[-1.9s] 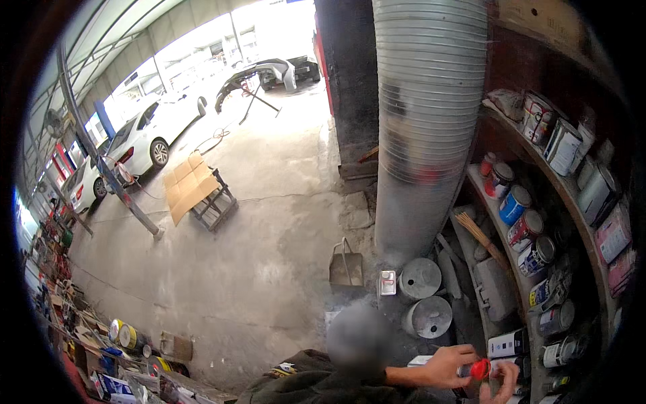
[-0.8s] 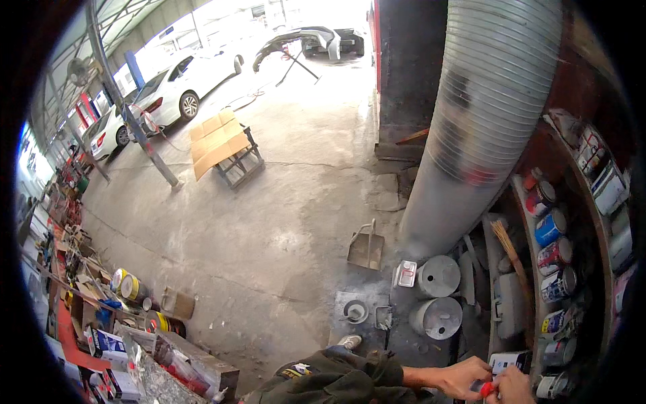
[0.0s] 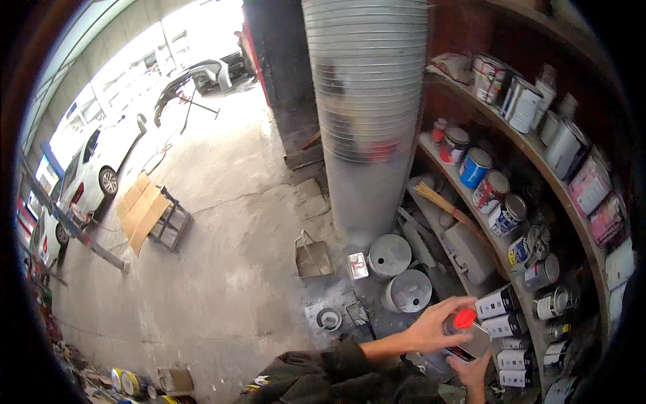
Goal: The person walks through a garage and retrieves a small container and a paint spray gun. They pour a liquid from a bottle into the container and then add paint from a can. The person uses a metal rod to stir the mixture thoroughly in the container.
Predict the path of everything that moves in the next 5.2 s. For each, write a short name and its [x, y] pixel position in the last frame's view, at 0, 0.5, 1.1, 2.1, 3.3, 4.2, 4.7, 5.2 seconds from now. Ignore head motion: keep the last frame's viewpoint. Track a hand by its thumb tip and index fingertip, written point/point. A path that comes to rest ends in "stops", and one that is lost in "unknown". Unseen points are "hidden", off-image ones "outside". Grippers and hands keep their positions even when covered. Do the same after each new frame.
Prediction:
small black-and-white rectangular tin: [468, 342] [462, 366] [457, 356] [577, 343] [586, 328] stops
red plastic cap: [463, 319] [450, 362] [444, 345] [412, 336] stops
left hand: [466, 334]/[469, 311] [443, 362]/[453, 353] [455, 337]/[441, 339] [413, 325]/[409, 332] stops
right hand: [445, 361]/[471, 332] [455, 386]/[469, 358] [447, 369]/[465, 347] [574, 344]/[593, 334] [580, 333]/[601, 313] stops

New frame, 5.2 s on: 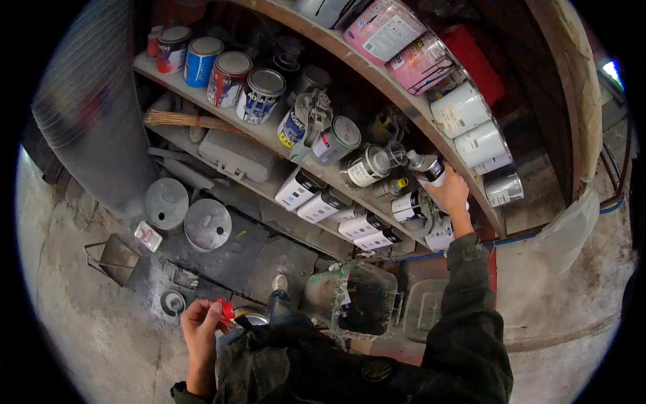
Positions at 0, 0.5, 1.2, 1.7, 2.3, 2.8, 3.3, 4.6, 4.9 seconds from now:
small black-and-white rectangular tin: [432, 176] [435, 187] [314, 256] [259, 287] [282, 297] [322, 289] [368, 293] [440, 215] [436, 217]
red plastic cap: [225, 309] [228, 309] [272, 252] [215, 282] [235, 300] [302, 273] [362, 272] hidden [461, 208]
left hand: [215, 304]/[219, 310] [217, 304]/[220, 310] [264, 275]/[257, 272] [220, 288]/[214, 290] [236, 301]/[233, 293] [282, 271]/[273, 274] [351, 268]/[363, 271] [368, 165]/[360, 134] [375, 166]/[366, 139]
right hand: [429, 185]/[444, 164] [428, 187]/[450, 165] [321, 267]/[324, 244] [282, 300]/[271, 265] [293, 313]/[290, 275] [322, 301]/[335, 273] [361, 309]/[376, 288] [431, 212]/[441, 219] [406, 264]/[420, 268]

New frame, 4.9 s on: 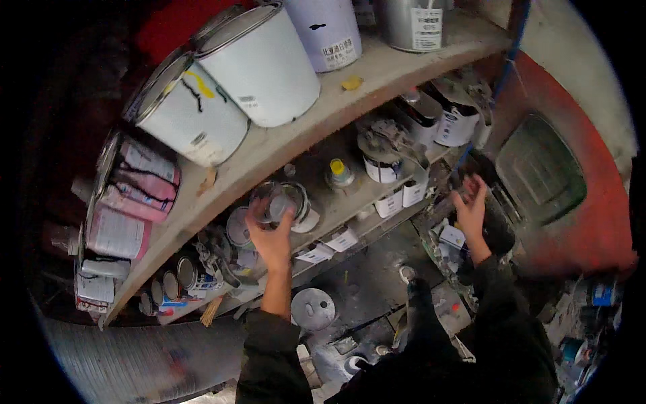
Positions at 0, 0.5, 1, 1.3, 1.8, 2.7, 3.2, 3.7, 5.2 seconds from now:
clear plastic mixing cup: [272, 205] [290, 335] [315, 398] [363, 397] [382, 403] outside hidden hidden hidden
left hand: [290, 209]/[258, 200] [298, 320]/[266, 296] [309, 378]/[288, 357] [353, 378]/[337, 357] [372, 387]/[364, 371] outside unknown
right hand: [454, 195]/[474, 177] [473, 351]/[476, 346] [470, 398]/[470, 396] outside unknown

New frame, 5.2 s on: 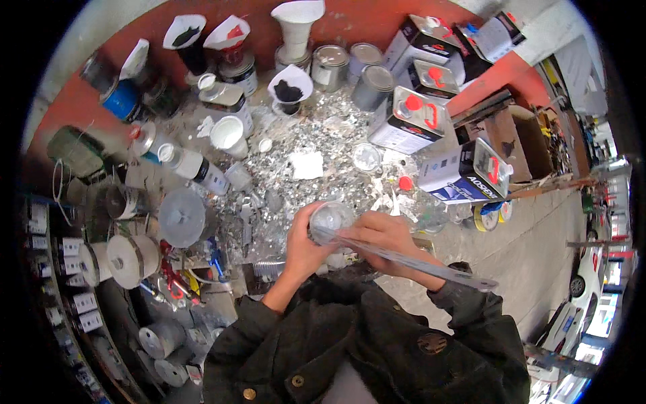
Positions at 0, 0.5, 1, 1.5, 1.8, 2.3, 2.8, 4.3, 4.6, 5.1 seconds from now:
clear plastic mixing cup: [330, 223] [336, 224] [353, 229] [350, 225] [348, 222] [346, 218] [345, 219] [365, 272] [381, 313] [390, 342]
flat perforated metal stirring stick: [406, 260] [374, 267] [388, 260] [391, 213] [399, 212] [395, 211] [400, 223] [433, 277] [458, 331] [460, 397]
left hand: [339, 238]/[322, 206] [346, 243]/[334, 206] [358, 247]/[348, 207] [363, 232]/[352, 198] [366, 235]/[362, 205] [363, 237]/[356, 198] [353, 236]/[343, 200] [374, 289]/[377, 254] [387, 327]/[397, 299] [396, 375]/[412, 355]
right hand: [359, 247]/[342, 233] [372, 252]/[367, 237] [388, 257]/[382, 240] [377, 239]/[391, 233] [382, 245]/[393, 240] [384, 244]/[396, 238] [386, 251]/[398, 246] [404, 301]/[407, 299] [420, 344]/[425, 335] [426, 384]/[437, 376]

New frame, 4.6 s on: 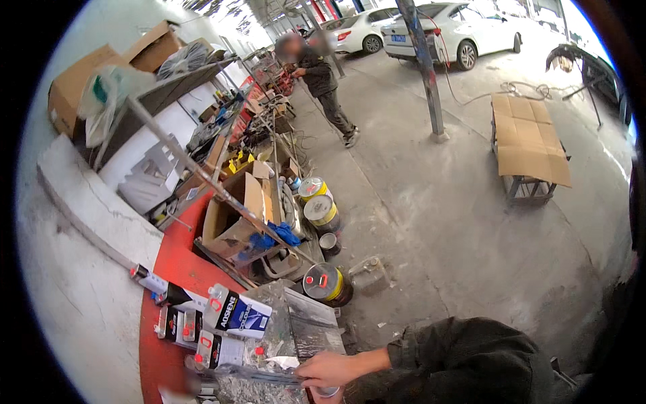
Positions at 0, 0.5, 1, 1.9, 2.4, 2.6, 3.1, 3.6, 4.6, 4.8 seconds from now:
clear plastic mixing cup: [326, 389] [362, 374] [400, 355] outside outside stops
flat perforated metal stirring stick: [262, 377] [337, 352] [360, 360] [263, 394] outside [226, 401] [224, 396] [233, 400] [230, 403] [229, 403]
left hand: [345, 379]/[318, 374] [416, 351]/[386, 343] [419, 347]/[392, 344] [310, 401]/[284, 397] outside/[260, 403] outside [279, 403]/[254, 402] stops
right hand: [306, 386]/[306, 377] [390, 346]/[379, 336] [404, 350]/[398, 343] outside/[285, 396] outside/[256, 402] outside/[243, 399] outside/[246, 397] stops

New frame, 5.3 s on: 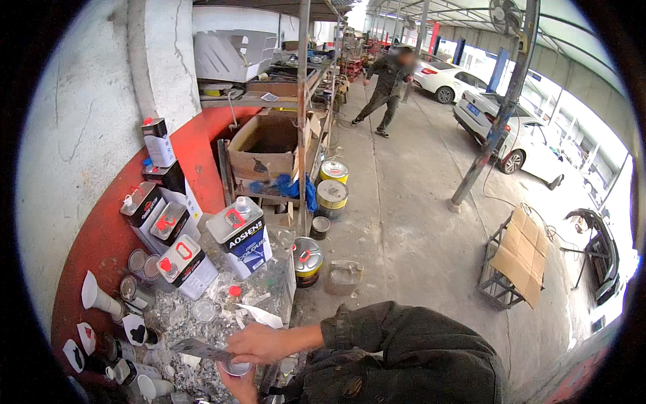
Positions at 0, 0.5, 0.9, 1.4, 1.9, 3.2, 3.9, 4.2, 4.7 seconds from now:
clear plastic mixing cup: [236, 366] [235, 365] [239, 359] [243, 361] [243, 359] [244, 356] [240, 351] [239, 349] [238, 346]
flat perforated metal stirring stick: [205, 351] [203, 346] [201, 339] [206, 338] [262, 333] [254, 305] [260, 319] [252, 311] [270, 309]
left hand: [255, 364]/[222, 352] [252, 361]/[221, 352] [257, 358]/[232, 346] [257, 361]/[225, 350] [257, 357]/[229, 349] [255, 358]/[227, 351] [254, 354]/[227, 349] [254, 352]/[225, 347] [251, 349]/[225, 343]
right hand: [239, 365]/[233, 354] [238, 362]/[237, 352] [235, 354]/[238, 345] [237, 353]/[238, 343] [245, 352]/[235, 349] [241, 344]/[233, 342] [247, 349]/[236, 348] [242, 343]/[232, 342] [245, 337]/[234, 338]

